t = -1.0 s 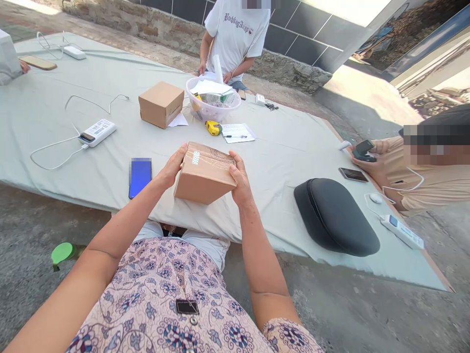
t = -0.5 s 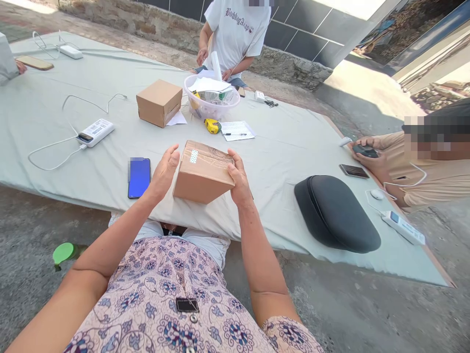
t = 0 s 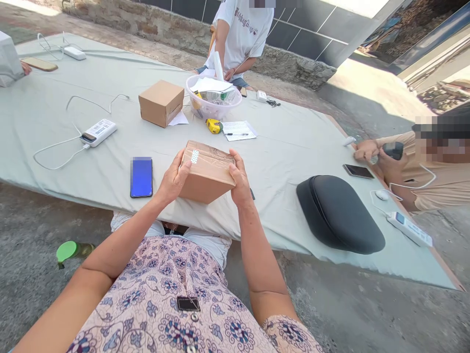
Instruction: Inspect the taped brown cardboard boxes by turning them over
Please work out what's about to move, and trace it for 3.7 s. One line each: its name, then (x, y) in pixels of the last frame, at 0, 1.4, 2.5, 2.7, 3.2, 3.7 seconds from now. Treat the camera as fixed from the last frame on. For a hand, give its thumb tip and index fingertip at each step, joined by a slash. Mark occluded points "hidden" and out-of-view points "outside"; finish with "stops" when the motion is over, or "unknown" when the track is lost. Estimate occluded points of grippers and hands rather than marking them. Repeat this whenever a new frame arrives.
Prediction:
left hand: (189, 159)/(188, 147) (195, 176)/(183, 153) (203, 175)/(200, 164) (201, 176)/(199, 165) (198, 178)/(196, 166) (195, 182)/(193, 168)
right hand: (230, 163)/(228, 149) (232, 180)/(240, 161) (210, 200)/(217, 187) (204, 204)/(209, 197) stops

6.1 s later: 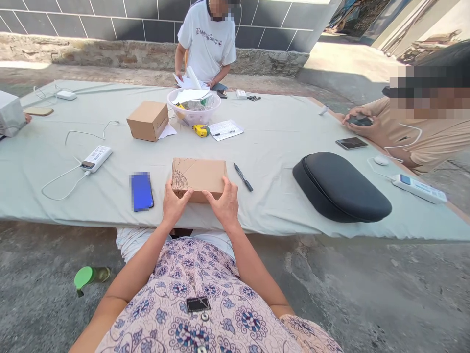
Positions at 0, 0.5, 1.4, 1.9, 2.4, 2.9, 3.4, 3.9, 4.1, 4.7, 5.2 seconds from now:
left hand: (191, 190)/(172, 179) (183, 194)/(172, 181) (177, 195)/(169, 193) (198, 199)/(168, 183) (189, 194)/(169, 180) (175, 190)/(170, 188) (175, 201)/(173, 199) (176, 198)/(172, 196) (184, 198)/(169, 187) (192, 199)/(167, 184) (175, 198)/(172, 189)
right hand: (203, 191)/(222, 177) (221, 196)/(227, 184) (223, 201)/(228, 202) (206, 199)/(230, 191) (219, 197)/(228, 191) (231, 195)/(233, 195) (222, 206)/(223, 207) (225, 203)/(225, 199) (217, 201)/(229, 190) (211, 200)/(229, 186) (225, 201)/(225, 195)

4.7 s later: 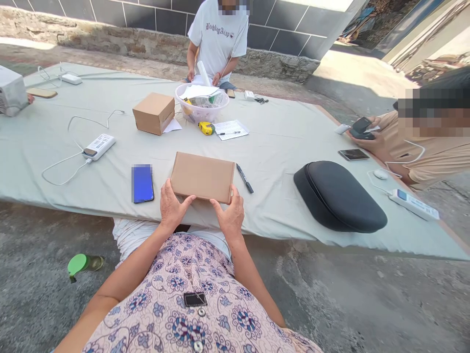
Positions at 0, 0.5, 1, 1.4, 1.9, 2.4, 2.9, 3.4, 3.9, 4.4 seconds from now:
taped brown cardboard box with scribbles and sticker: (203, 177) (200, 176) (201, 176) (198, 175) (213, 176) (206, 169) (208, 171) (210, 174) (206, 172) (207, 170)
left hand: (193, 195)/(169, 177) (175, 192)/(174, 184) (177, 195)/(173, 186) (179, 194)/(173, 188) (186, 195)/(183, 202) (200, 195)/(191, 174) (201, 193)/(192, 178) (199, 198)/(191, 181) (182, 174)/(189, 162) (210, 191)/(202, 167)
right hand: (212, 197)/(231, 185) (225, 199)/(226, 194) (219, 202)/(220, 201) (222, 199)/(224, 198) (221, 195)/(221, 192) (203, 187)/(199, 183) (209, 186)/(205, 184) (240, 179)/(234, 174) (219, 191)/(212, 188) (209, 189)/(201, 187)

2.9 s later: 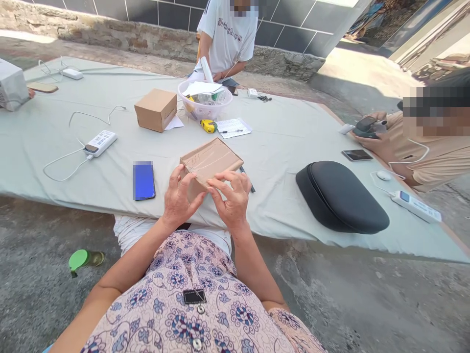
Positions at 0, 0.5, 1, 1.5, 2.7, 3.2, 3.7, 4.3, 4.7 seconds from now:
left hand: (203, 191)/(194, 176) (201, 196)/(193, 179) (184, 172)/(191, 160) (211, 189)/(204, 165) (213, 182)/(200, 158) (209, 188)/(198, 163) (191, 178)/(202, 162) (205, 170)/(209, 166) (204, 171)/(209, 167)
right hand: (211, 184)/(207, 182) (242, 178)/(236, 173) (221, 189)/(214, 187) (211, 188)/(203, 185) (213, 187)/(204, 181) (213, 186)/(205, 181) (224, 178)/(219, 168) (223, 171)/(219, 167) (239, 176)/(233, 168)

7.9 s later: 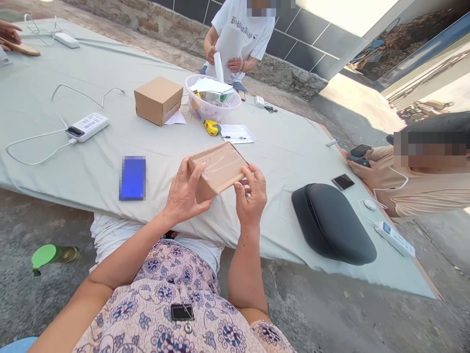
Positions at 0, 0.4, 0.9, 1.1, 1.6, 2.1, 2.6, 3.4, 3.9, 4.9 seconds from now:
taped brown cardboard box with scribbles and sticker: (214, 172) (214, 171) (215, 168) (215, 169) (198, 159) (187, 155) (201, 170) (206, 175) (205, 172) (217, 180)
left hand: (208, 199)/(203, 164) (213, 200)/(201, 165) (216, 200)/(199, 165) (212, 203)/(198, 166) (193, 183)/(184, 162) (186, 180)/(168, 156) (181, 175)/(170, 164) (197, 191)/(170, 167) (192, 187)/(169, 163) (191, 196)/(183, 165)
right hand: (235, 181)/(240, 168) (235, 182)/(246, 164) (214, 194)/(240, 173) (213, 194)/(239, 174) (202, 191)/(211, 174) (199, 194)/(205, 181) (227, 191)/(234, 183) (208, 194)/(237, 179) (219, 195)/(237, 180) (200, 199)/(197, 188)

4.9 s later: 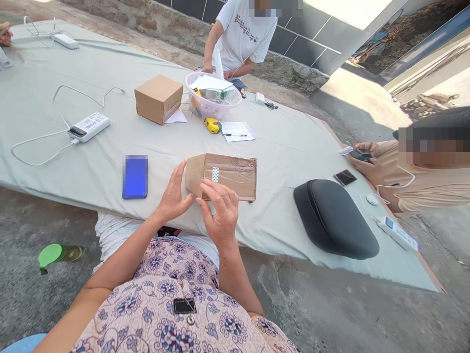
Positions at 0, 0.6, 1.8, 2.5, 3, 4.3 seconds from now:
taped brown cardboard box with scribbles and sticker: (220, 177) (223, 178) (216, 184) (216, 187) (214, 187) (205, 186)
left hand: (194, 194)/(185, 163) (203, 196)/(201, 170) (201, 200)/(193, 167) (201, 203)/(194, 176) (198, 202)/(191, 175) (192, 194)/(183, 170)
right hand: (203, 196)/(200, 185) (202, 200)/(196, 190) (238, 189)/(251, 174) (236, 187)/(241, 181) (235, 185)/(237, 184) (225, 191)/(225, 189)

